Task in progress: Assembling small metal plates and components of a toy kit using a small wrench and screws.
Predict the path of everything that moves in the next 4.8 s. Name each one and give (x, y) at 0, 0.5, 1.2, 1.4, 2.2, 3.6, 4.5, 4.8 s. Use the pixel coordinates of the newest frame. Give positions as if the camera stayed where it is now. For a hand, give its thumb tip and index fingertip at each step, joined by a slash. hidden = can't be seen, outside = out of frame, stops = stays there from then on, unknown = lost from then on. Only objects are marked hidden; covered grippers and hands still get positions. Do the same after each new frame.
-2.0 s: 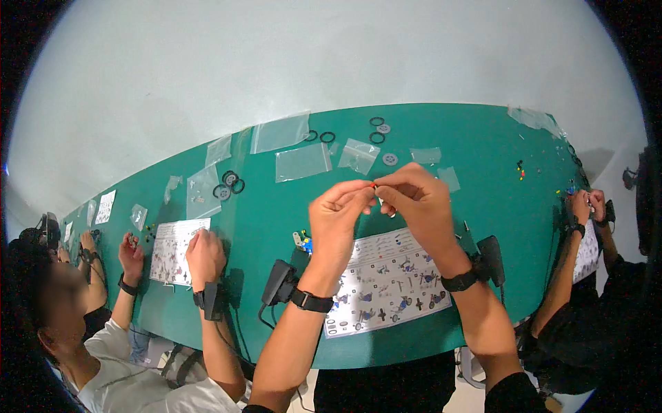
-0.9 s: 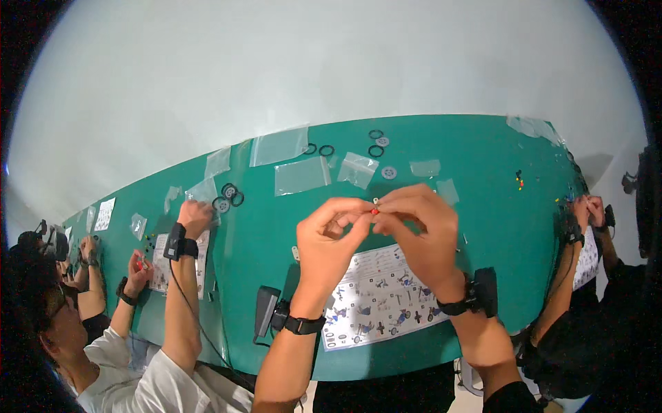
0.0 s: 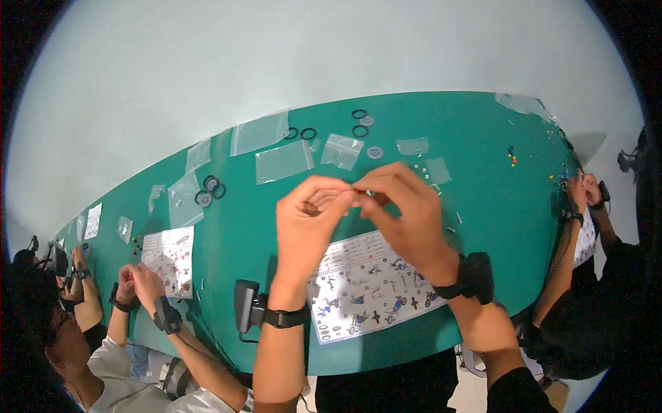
small red plastic cap: (357, 192) (345, 195) (348, 199) (355, 198) hidden (299, 182) (294, 180) (294, 181)
small silver screw: (355, 194) (349, 193) (350, 198) (357, 197) hidden hidden (409, 194) (408, 195)
left hand: (347, 195)/(346, 189) (342, 196)/(342, 196) (343, 203)/(344, 197) (351, 200)/(351, 195) (351, 194)/(356, 191) (292, 178)/(299, 179) stops
right hand: (361, 201)/(362, 188) (361, 201)/(362, 193) (356, 206)/(358, 196) (358, 205)/(365, 193) (361, 200)/(367, 191) (421, 175)/(427, 175) (416, 187)/(424, 190) (414, 188)/(423, 191)

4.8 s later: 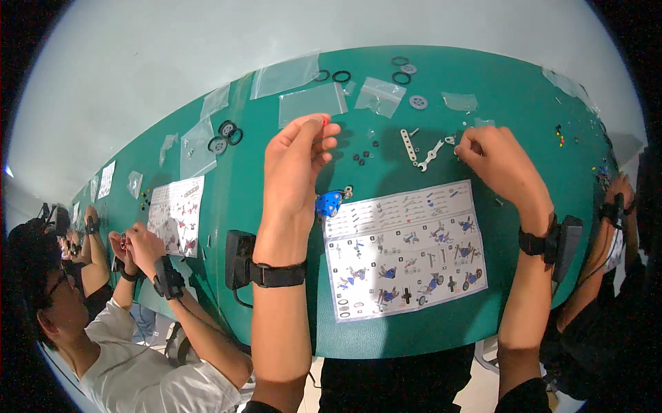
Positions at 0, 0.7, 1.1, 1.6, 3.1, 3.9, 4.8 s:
small red plastic cap: (326, 121) (323, 120) (317, 123) (313, 122) (300, 119) (343, 122) (415, 143)
small silver screw: (457, 154) (477, 157) (486, 159) (486, 159) (486, 159) hidden hidden
silver screw: (499, 202) (499, 202) (499, 202) (499, 202) hidden (467, 140) (429, 143)
left hand: (318, 118)/(329, 120) (315, 117)/(324, 117) (308, 121)/(317, 122) (304, 122)/(313, 122) (293, 117)/(300, 117) (334, 120)/(343, 121) (407, 141)/(414, 143)
right hand: (465, 147)/(473, 153) (489, 131)/(484, 129) (501, 147)/(495, 136) (499, 143)/(491, 133) (530, 170)/(535, 172) (470, 146)/(465, 144) (430, 154)/(428, 149)

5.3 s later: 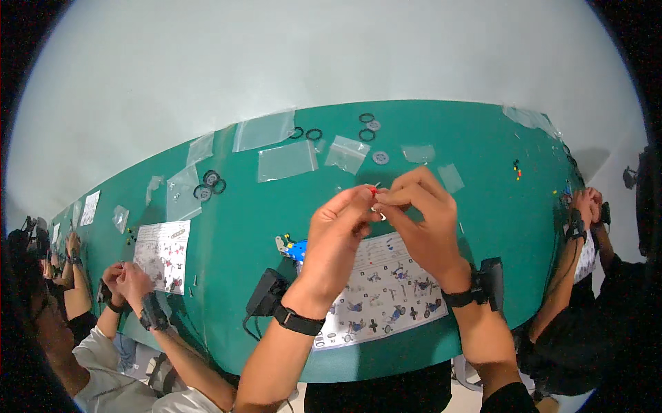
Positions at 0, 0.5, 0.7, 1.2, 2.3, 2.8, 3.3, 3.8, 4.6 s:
small red plastic cap: (372, 192) (376, 193) (377, 194) (373, 201) (345, 195) (298, 179) (274, 171) (293, 176) (369, 210)
silver screw: (376, 192) (380, 191) (381, 192) (375, 199) (345, 191) (298, 173) (276, 166) (295, 171) (372, 206)
small bent metal bracket: (406, 190) (406, 190) (406, 190) (406, 190) (406, 190) (406, 190) (402, 189) (413, 172) (377, 201)
left hand: (365, 192)/(379, 191) (367, 195)/(380, 191) (370, 196)/(379, 191) (367, 202)/(366, 195) (343, 202)/(340, 191) (296, 182)/(295, 173) (272, 174)/(272, 163) (288, 179)/(289, 170) (363, 211)/(367, 203)
right hand: (381, 206)/(385, 199) (384, 206)/(384, 199) (385, 205)/(386, 197) (379, 208)/(382, 196) (443, 167)/(443, 163) (442, 199)/(442, 193) (414, 187)/(421, 186) (418, 172)/(423, 175) (387, 202)/(379, 188)

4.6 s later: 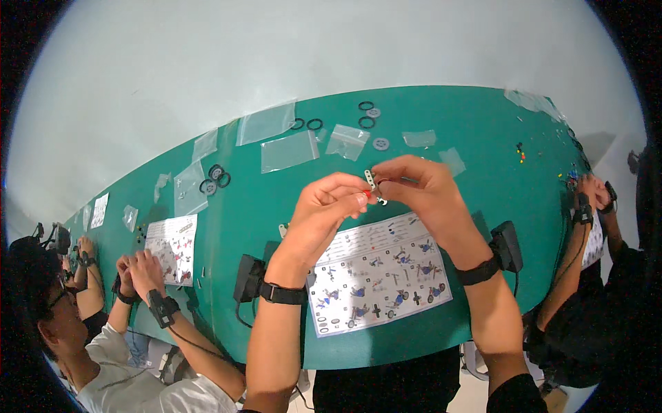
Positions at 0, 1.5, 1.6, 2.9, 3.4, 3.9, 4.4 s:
small red plastic cap: (367, 194) (349, 189) (349, 188) (362, 189) (366, 195) (364, 195) (360, 188)
silver screw: (371, 191) (356, 185) (357, 185) (367, 186) (372, 192) (370, 193) (366, 188)
left hand: (362, 195)/(365, 188) (343, 188)/(352, 182) (341, 188)/(351, 182) (356, 187)/(360, 183) (361, 191)/(369, 182) (359, 197)/(364, 185) (358, 192)/(360, 181)
right hand: (385, 186)/(377, 173) (385, 181)/(377, 172) (386, 181)/(377, 172) (384, 187)/(375, 179) (385, 197)/(379, 189) (380, 197)/(376, 187) (374, 197)/(374, 188)

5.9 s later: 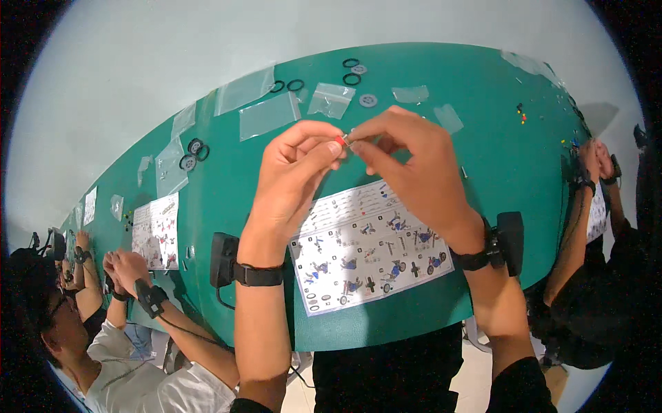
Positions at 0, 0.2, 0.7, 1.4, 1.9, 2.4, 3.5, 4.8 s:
small red plastic cap: (339, 142) (339, 142) (343, 137) (345, 146) (343, 145) (336, 142) (335, 159) (351, 154)
silver screw: (345, 139) (345, 140) (349, 135) (351, 144) (350, 143) (345, 140) (348, 159) (359, 152)
small bent metal bracket: (346, 139) (346, 140) (351, 136) (352, 141) (351, 142) (345, 137) (346, 158) (359, 152)
left hand: (334, 142)/(340, 136) (335, 146)/(340, 133) (338, 143)/(342, 129) (342, 152)/(341, 138) (342, 152)/(340, 136) (336, 146)/(333, 137) (335, 157)/(335, 157) (341, 154)/(350, 144)
right hand: (362, 147)/(361, 138) (360, 145)/(357, 143) (362, 139)/(359, 141) (364, 136)/(355, 143) (363, 142)/(354, 146) (448, 119)/(451, 118) (433, 125)/(437, 125) (367, 153)/(367, 155)

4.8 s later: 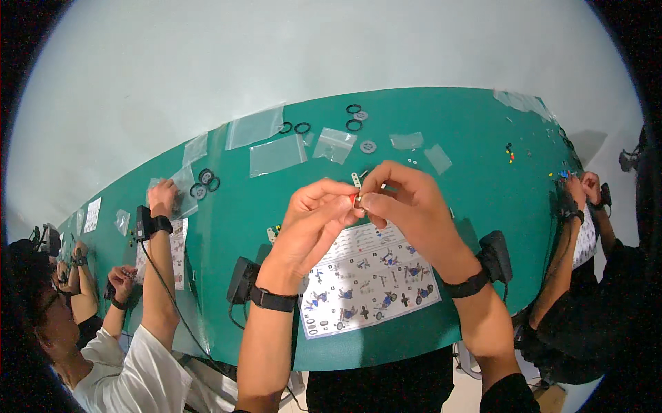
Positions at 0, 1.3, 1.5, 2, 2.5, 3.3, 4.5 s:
small red plastic cap: (352, 199) (335, 190) (330, 193) (325, 200) (324, 197) (354, 199) (346, 193)
silver screw: (358, 198) (340, 190) (338, 191) (335, 194) (331, 197) (360, 200) hidden
small bent metal bracket: (358, 198) (339, 190) (335, 192) (329, 201) (331, 198) (359, 199) hidden
tiny silver nut: (361, 199) (345, 190) (339, 194) (336, 200) (333, 197) (361, 200) hidden
left hand: (343, 199)/(351, 191) (330, 192)/(335, 181) (326, 195)/(331, 184) (323, 199)/(326, 195) (322, 195)/(324, 190) (349, 203)/(349, 194) (342, 195)/(341, 186)
right hand: (365, 200)/(365, 201) (351, 192)/(352, 192) (347, 198)/(347, 195) (344, 201)/(346, 201) (390, 175)/(390, 173) (369, 208)/(368, 187) (357, 192)/(351, 194)

